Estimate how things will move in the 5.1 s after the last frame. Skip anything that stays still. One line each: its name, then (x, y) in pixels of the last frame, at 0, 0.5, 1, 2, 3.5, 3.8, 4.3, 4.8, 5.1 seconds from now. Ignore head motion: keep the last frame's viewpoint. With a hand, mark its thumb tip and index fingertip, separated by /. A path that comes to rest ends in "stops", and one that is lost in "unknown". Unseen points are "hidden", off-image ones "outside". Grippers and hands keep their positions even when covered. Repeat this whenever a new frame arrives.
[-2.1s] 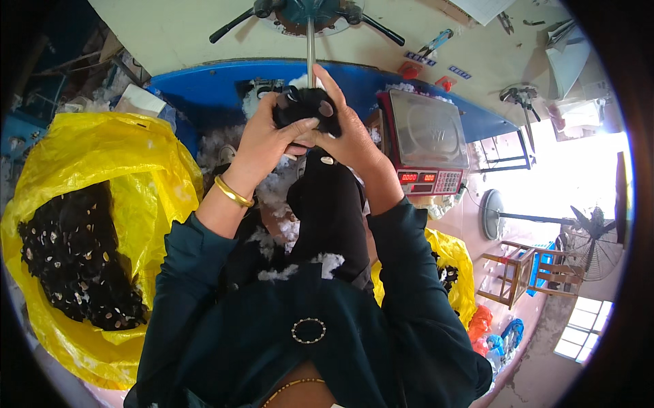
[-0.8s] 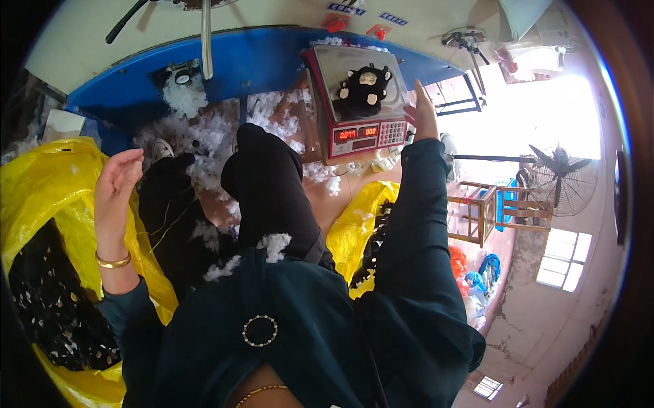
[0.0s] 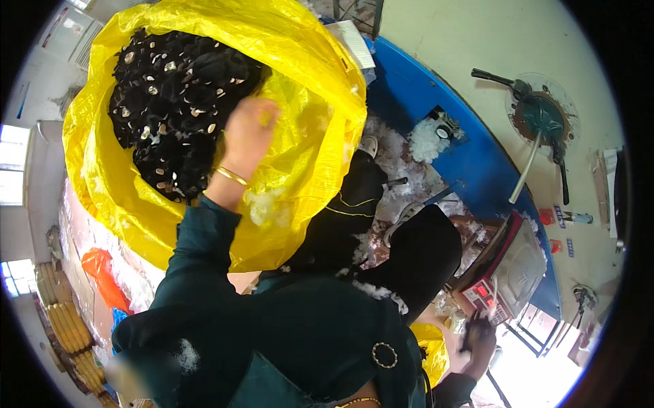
black plush doll: hidden (221, 109) (383, 186) (435, 199) (507, 180) (500, 169) (493, 171) (492, 189) (504, 180)
left hand: (276, 116)/(273, 106) (212, 87)/(208, 85) (389, 201)/(385, 186) (437, 200)/(446, 170) (487, 219)/(487, 193) (495, 155)/(491, 174) (492, 206)/(489, 195) (487, 178)/(493, 181) (493, 200)/(492, 192)
right hand: (475, 328)/(485, 324) (473, 288)/(477, 277) (411, 182)/(394, 182) (429, 211)/(436, 206) (520, 156)/(526, 172) (520, 145)/(521, 159) (512, 164)/(514, 180) (514, 169)/(515, 187) (516, 173)/(514, 186)

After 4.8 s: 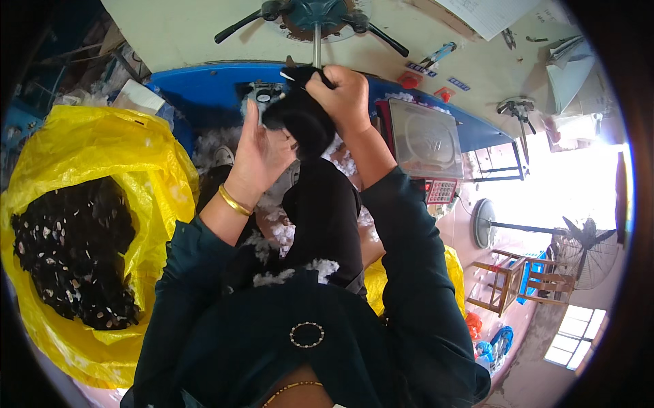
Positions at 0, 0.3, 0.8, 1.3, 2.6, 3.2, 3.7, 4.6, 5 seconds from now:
black plush doll: (302, 114) (312, 96) (297, 83) (313, 124) (319, 106) (297, 138) (418, 150) (352, 193) (314, 117)
left hand: (283, 113)/(297, 108) (316, 121)/(308, 115) (300, 100)/(296, 79) (291, 104)/(299, 105) (322, 125)/(306, 101) (291, 143)/(285, 120) (239, 168)/(246, 165) (107, 216)/(92, 215) (115, 214)/(101, 212)
right hand: (312, 79)/(328, 90) (319, 79)/(329, 90) (308, 54)/(324, 68) (321, 98)/(339, 110) (319, 127)/(326, 74) (292, 157)/(328, 92) (436, 141)/(437, 149) (358, 206)/(355, 172) (300, 126)/(305, 103)

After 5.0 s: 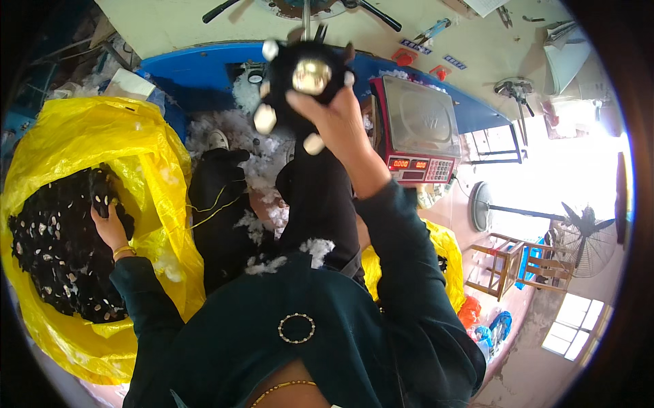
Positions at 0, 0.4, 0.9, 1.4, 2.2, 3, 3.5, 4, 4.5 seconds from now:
black plush doll: (108, 204) (106, 209) (104, 211) (110, 206) (199, 189) (294, 89) (303, 65) (285, 64) (276, 74)
left hand: (109, 203)/(95, 202) (102, 211)/(91, 215) (98, 216)/(90, 221) (115, 200)/(103, 208) (203, 203)/(191, 172) (276, 73)/(289, 82) (320, 103)/(296, 91) (266, 60)/(280, 82) (300, 99)/(294, 90)
right hand: (291, 99)/(295, 76) (297, 78)/(301, 58) (422, 229)/(422, 204) (292, 193)/(276, 168) (203, 180)/(207, 170) (292, 69)/(317, 75) (293, 40)/(308, 35) (294, 28)/(313, 34) (291, 45)/(310, 52)

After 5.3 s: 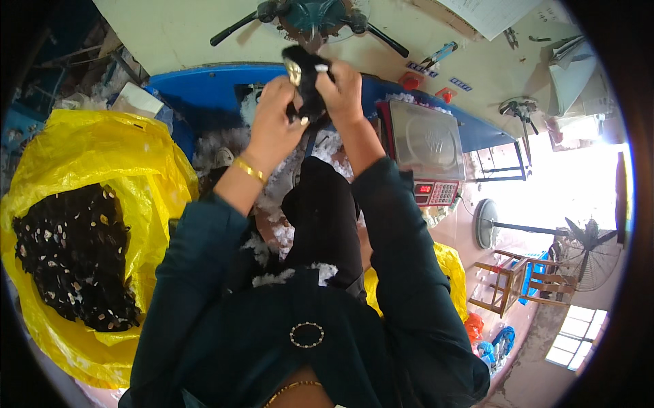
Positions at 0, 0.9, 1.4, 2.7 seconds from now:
black plush doll: (308, 84) (305, 123) (331, 122) (286, 121)
left hand: (309, 112)/(301, 94) (275, 102)/(284, 96) (331, 132)/(326, 114) (286, 119)/(282, 97)
right hand: (315, 73)/(322, 75) (316, 88)/(333, 100) (342, 101)/(337, 99) (280, 132)/(329, 74)

